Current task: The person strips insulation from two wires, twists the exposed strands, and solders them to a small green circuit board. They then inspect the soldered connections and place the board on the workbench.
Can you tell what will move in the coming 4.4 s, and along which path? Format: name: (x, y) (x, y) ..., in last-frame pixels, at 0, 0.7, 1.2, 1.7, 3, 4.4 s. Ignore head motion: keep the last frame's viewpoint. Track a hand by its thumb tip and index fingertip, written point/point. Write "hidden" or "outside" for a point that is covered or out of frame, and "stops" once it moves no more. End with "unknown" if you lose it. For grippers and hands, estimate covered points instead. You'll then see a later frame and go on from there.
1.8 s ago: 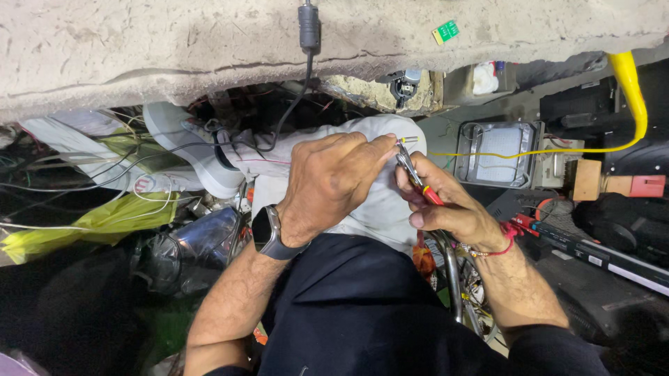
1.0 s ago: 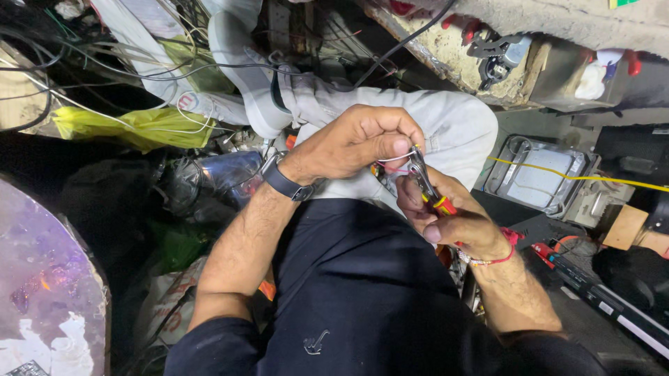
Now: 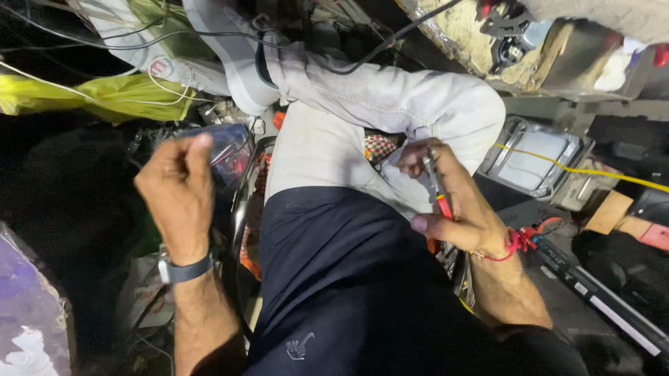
red and yellow wire cutters: (439, 193) (429, 201) (421, 192) (424, 191) (429, 189) (419, 191)
thin pink and white wires: (384, 157) (403, 144) (409, 143) (411, 145) (404, 144) (405, 149)
left hand: (207, 139)/(209, 147) (399, 153)/(405, 140) (398, 156)/(405, 143) (397, 159)/(403, 150) (400, 154)/(407, 142) (396, 160)/(402, 148)
right hand: (427, 229)/(410, 167) (406, 226)/(419, 175) (401, 217)/(418, 173) (408, 215)/(419, 187) (405, 213)/(415, 181) (412, 211)/(422, 188)

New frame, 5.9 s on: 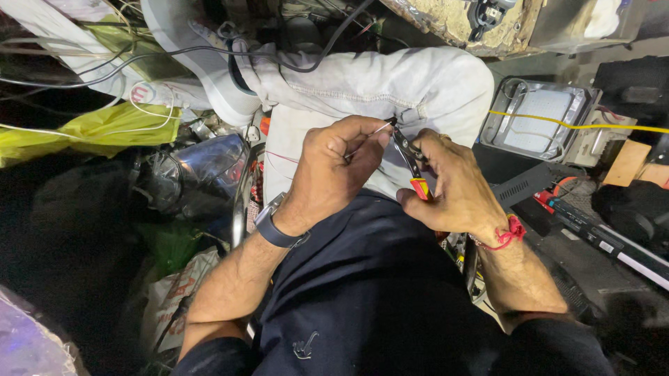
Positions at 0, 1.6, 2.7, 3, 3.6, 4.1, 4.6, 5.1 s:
thin pink and white wires: (379, 128) (404, 76) outside outside outside (480, 16) (575, 2) outside
left hand: (382, 143)/(389, 133) (397, 88)/(389, 79) outside outside outside (515, 4)/outside (566, 14)/outside outside
right hand: (405, 195)/(417, 162) outside (501, 50)/outside (491, 52)/outside (521, 37)/outside outside outside outside

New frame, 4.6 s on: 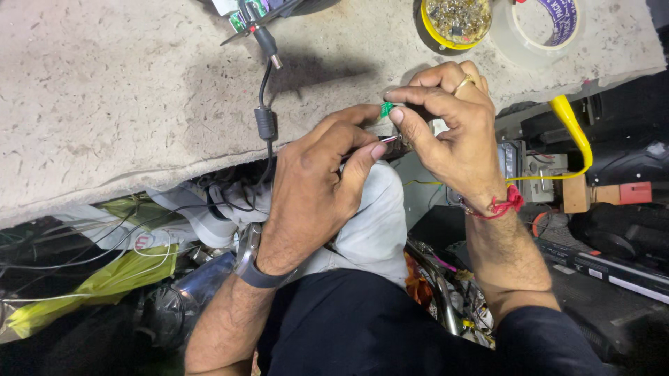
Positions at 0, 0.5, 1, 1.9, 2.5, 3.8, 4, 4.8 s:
thin pink and white wires: (385, 140) (378, 121) (356, 108) (345, 182) (338, 212) hidden hidden (492, 35)
left hand: (382, 147)/(371, 140) (377, 126)/(364, 122) (360, 114)/(352, 109) (351, 188)/(349, 180) (342, 218)/(340, 208) unknown
right hand: (392, 117)/(391, 94) (388, 119)/(388, 97) (382, 116)/(391, 85) (395, 204)/(390, 200) (409, 178)/(410, 182) (401, 193)/(405, 206) (389, 196)/(397, 213) (400, 193)/(399, 208)

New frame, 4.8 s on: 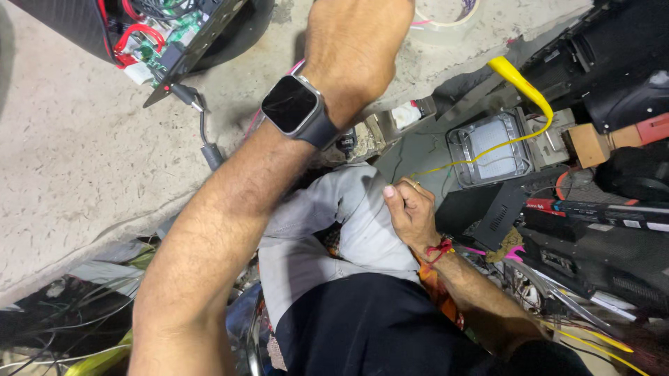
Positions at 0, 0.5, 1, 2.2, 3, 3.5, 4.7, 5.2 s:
thin pink and white wires: (420, 23) (392, 27) (406, 27) (309, 138) (355, 214) (336, 212) (324, 178) (315, 162)
yellow soldering iron: (504, 69) (504, 69) (504, 69) (573, 148) (538, 134) (545, 132) (537, 36) (535, 43)
left hand: (376, 41)/(385, 30) (374, 51)/(367, 29) (387, 40)/(387, 24) (300, 153)/(296, 146) (347, 215)/(351, 220) (348, 222)/(343, 216) (318, 180)/(311, 170) (306, 165)/(304, 154)
right hand: (389, 188)/(394, 203) (445, 109)/(453, 110) (429, 76)/(412, 65) (610, 149)/(586, 146) (568, 140)/(548, 129) (573, 137)/(554, 131) (581, 26)/(551, 33) (564, 26)/(548, 41)

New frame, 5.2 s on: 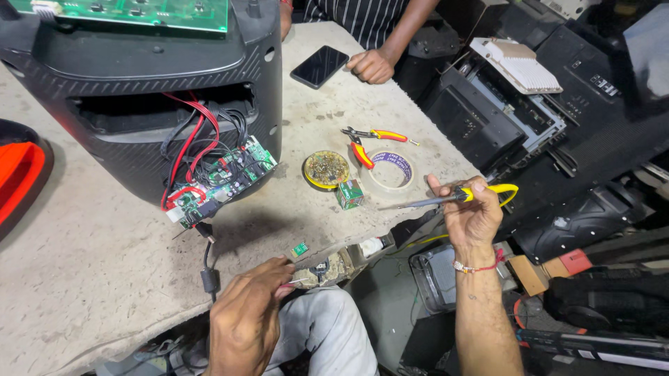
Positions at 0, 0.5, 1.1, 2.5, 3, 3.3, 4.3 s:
thin pink and white wires: (293, 283) (280, 281) (288, 278) (292, 273) (297, 262) (298, 249) (305, 245)
yellow soldering iron: (461, 194) (473, 196) (480, 191) (479, 190) (491, 186) (493, 184) (504, 184)
left hand: (284, 286)/(284, 275) (261, 283)/(265, 275) (277, 274)/(280, 266) (282, 278)/(280, 271) (284, 271)/(284, 257) (287, 258)/(288, 246) (299, 255)/(294, 246)
right hand: (478, 185)/(470, 194) (488, 184)/(481, 190) (493, 177)/(489, 188) (492, 177)/(490, 188) (504, 174)/(497, 181) (508, 174)/(498, 180) (525, 192)/(504, 186)

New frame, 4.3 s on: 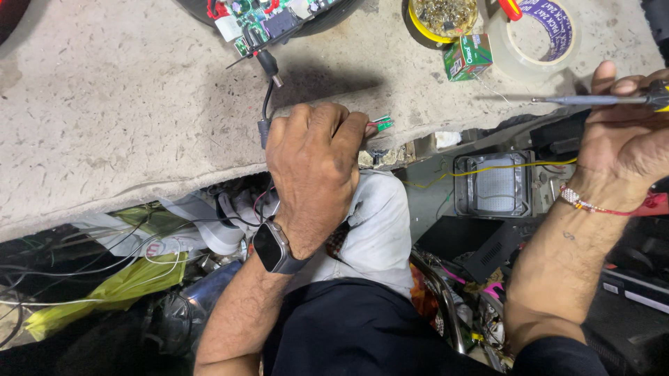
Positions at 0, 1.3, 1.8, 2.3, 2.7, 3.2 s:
yellow soldering iron: (656, 97) (571, 98) (541, 87) (532, 86) stops
right hand: outside/(653, 100) (610, 77)/(597, 90) (577, 58)/(570, 81) (564, 60)/(558, 80) stops

